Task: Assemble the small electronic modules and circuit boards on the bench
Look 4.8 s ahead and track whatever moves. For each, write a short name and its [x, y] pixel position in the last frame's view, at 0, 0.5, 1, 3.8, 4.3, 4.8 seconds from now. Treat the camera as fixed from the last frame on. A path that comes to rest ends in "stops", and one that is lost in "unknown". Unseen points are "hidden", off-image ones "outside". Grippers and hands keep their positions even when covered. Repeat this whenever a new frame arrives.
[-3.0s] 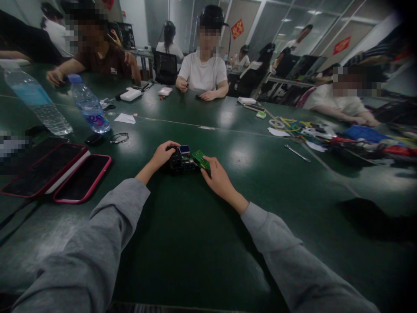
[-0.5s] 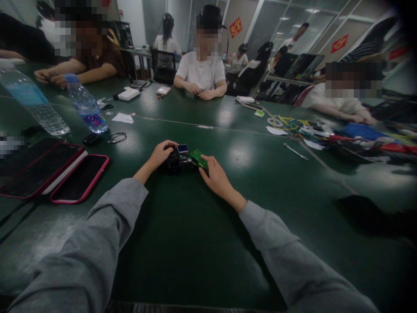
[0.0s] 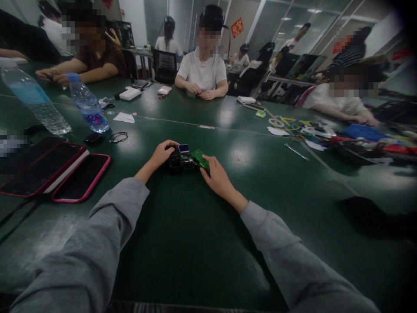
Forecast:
green circuit board: [201, 159] [201, 159] [201, 159] hidden [361, 201] [268, 168]
black plastic housing: [360, 212] [360, 212] [360, 212] [360, 212] [348, 204] [260, 171]

